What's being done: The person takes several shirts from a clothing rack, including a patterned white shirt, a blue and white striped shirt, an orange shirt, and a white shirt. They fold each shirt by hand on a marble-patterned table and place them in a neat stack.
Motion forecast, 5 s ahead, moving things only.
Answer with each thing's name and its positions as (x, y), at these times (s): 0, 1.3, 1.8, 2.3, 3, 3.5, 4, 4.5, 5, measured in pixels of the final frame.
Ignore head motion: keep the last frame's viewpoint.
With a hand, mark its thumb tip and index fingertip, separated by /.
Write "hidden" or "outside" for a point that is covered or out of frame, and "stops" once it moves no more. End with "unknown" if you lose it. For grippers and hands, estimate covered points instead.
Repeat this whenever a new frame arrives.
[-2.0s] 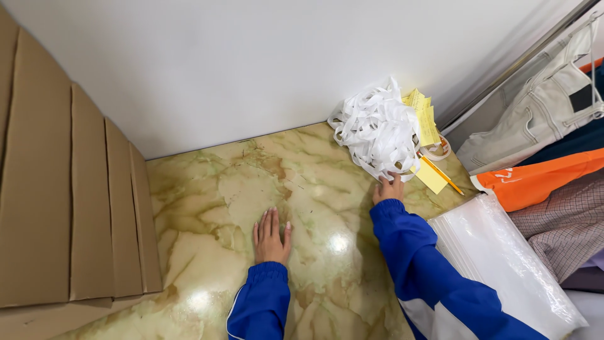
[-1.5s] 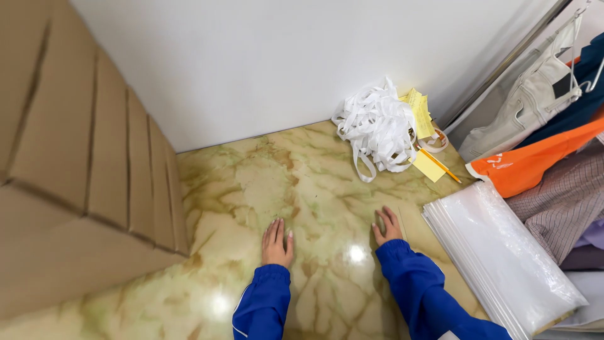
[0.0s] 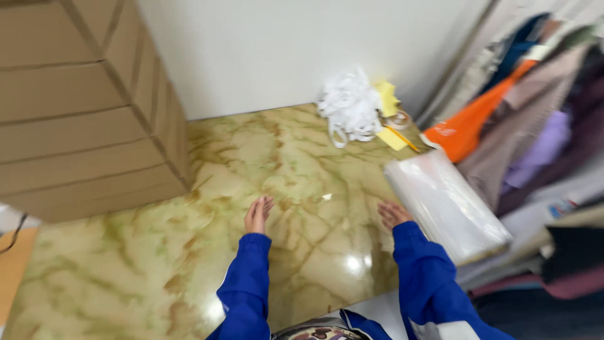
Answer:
left hand: (262, 198)/(266, 195) outside outside outside outside outside outside outside outside
right hand: (386, 206)/(385, 198) outside outside outside outside outside outside outside outside

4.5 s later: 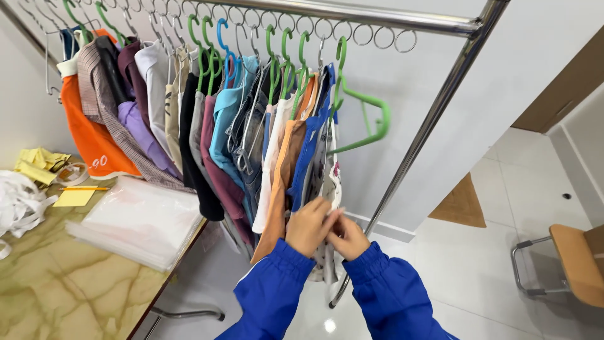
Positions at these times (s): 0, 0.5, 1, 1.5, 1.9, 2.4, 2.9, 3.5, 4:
patterned white shirt: (331, 203) (333, 220) (320, 308) (224, 338) outside outside outside outside outside
green plastic hanger: (357, 113) (397, 101) (362, 114) (362, 114) (362, 114) hidden hidden hidden hidden
left hand: (339, 212)/(327, 215) (331, 233)/(326, 232) (308, 241)/(307, 244) (207, 314)/(209, 336) outside outside outside outside outside
right hand: (329, 233)/(325, 225) (331, 248)/(328, 246) (336, 256)/(331, 256) (248, 320)/(239, 304) outside outside outside outside (140, 326)/(139, 319)

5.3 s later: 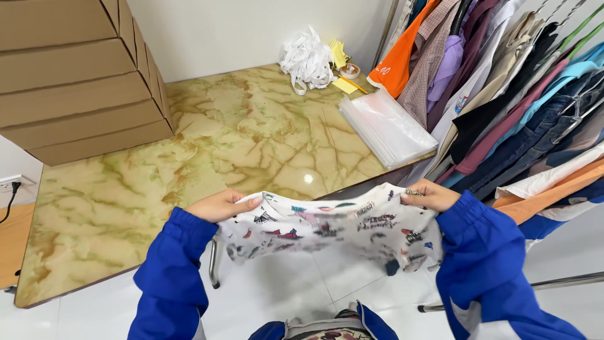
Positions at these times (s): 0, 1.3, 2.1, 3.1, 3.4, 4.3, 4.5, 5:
patterned white shirt: (330, 227) (362, 247) (341, 198) (293, 161) (295, 179) (297, 191) (296, 187) (299, 181)
left hand: (261, 200)/(244, 218) (334, 230)/(317, 170) (310, 194)/(309, 194) (260, 119)/(258, 113) (256, 137)/(255, 134) (255, 160)/(254, 151) (253, 151)/(255, 148) (263, 164)/(260, 160)
right hand: (396, 198)/(405, 213) (371, 221)/(354, 191) (375, 190)/(366, 180) (301, 85)/(293, 96) (289, 118)/(289, 124) (290, 148)/(279, 138) (283, 138)/(283, 133) (306, 147)/(296, 140)

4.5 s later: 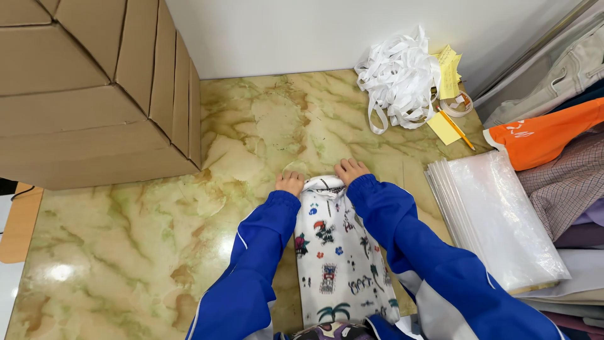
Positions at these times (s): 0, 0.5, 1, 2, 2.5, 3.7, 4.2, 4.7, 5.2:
patterned white shirt: (340, 250) (346, 252) (344, 254) (342, 254) (343, 249) (345, 237) (345, 233) (349, 233) (354, 235)
left hand: (295, 182)/(298, 182) (304, 212)/(302, 201) (313, 202)/(312, 186) (309, 215)/(315, 193) (310, 200)/(313, 182) (309, 205)/(314, 194) (299, 213)/(297, 193) (299, 207)/(294, 195) (332, 211)/(331, 199)
right hand: (337, 176)/(338, 171) (365, 204)/(355, 193) (346, 204)/(346, 191) (341, 199)/(350, 193) (352, 205)/(351, 184) (355, 213)/(353, 188) (359, 206)/(354, 195) (365, 212)/(358, 202) (363, 218)/(367, 215)

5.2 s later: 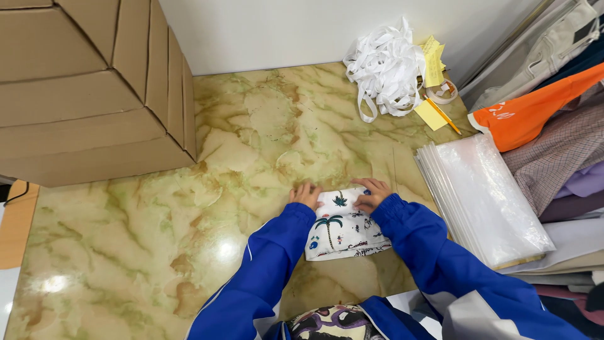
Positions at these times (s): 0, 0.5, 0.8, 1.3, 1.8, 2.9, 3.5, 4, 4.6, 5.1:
patterned white shirt: (344, 224) (347, 222) (347, 220) (342, 216) (339, 211) (335, 177) (325, 165) (321, 164) (337, 111) (340, 99)
left hand: (323, 203)/(321, 191) (316, 217)/(303, 192) (307, 224)/(296, 190) (320, 214)/(316, 189) (317, 211)/(317, 191) (310, 215)/(306, 196) (325, 190)/(324, 169) (320, 154)/(314, 143) (285, 168)/(277, 152) (284, 169)/(277, 153)
right hand: (352, 206)/(356, 203) (365, 214)/(354, 187) (371, 205)/(358, 184) (365, 206)/(358, 186) (360, 208)/(352, 188) (350, 204)/(354, 188) (334, 196)/(334, 179) (329, 192)/(326, 177) (331, 138)/(341, 118) (332, 141)/(338, 121)

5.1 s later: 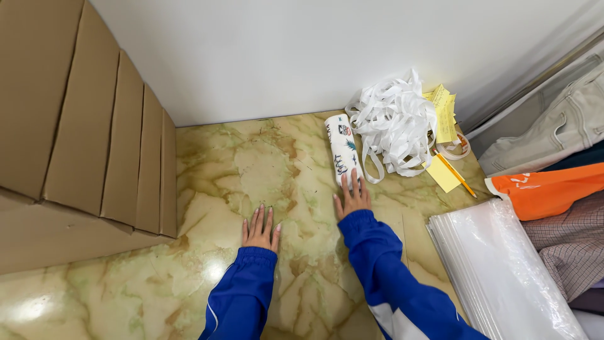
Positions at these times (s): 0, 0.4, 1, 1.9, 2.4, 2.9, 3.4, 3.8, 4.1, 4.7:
left hand: (280, 228)/(272, 209) (280, 231)/(271, 211) (277, 280)/(267, 256) outside outside outside outside outside outside outside
right hand: (334, 196)/(341, 175) (340, 214)/(343, 195) (357, 288)/(363, 265) outside outside outside outside outside outside outside

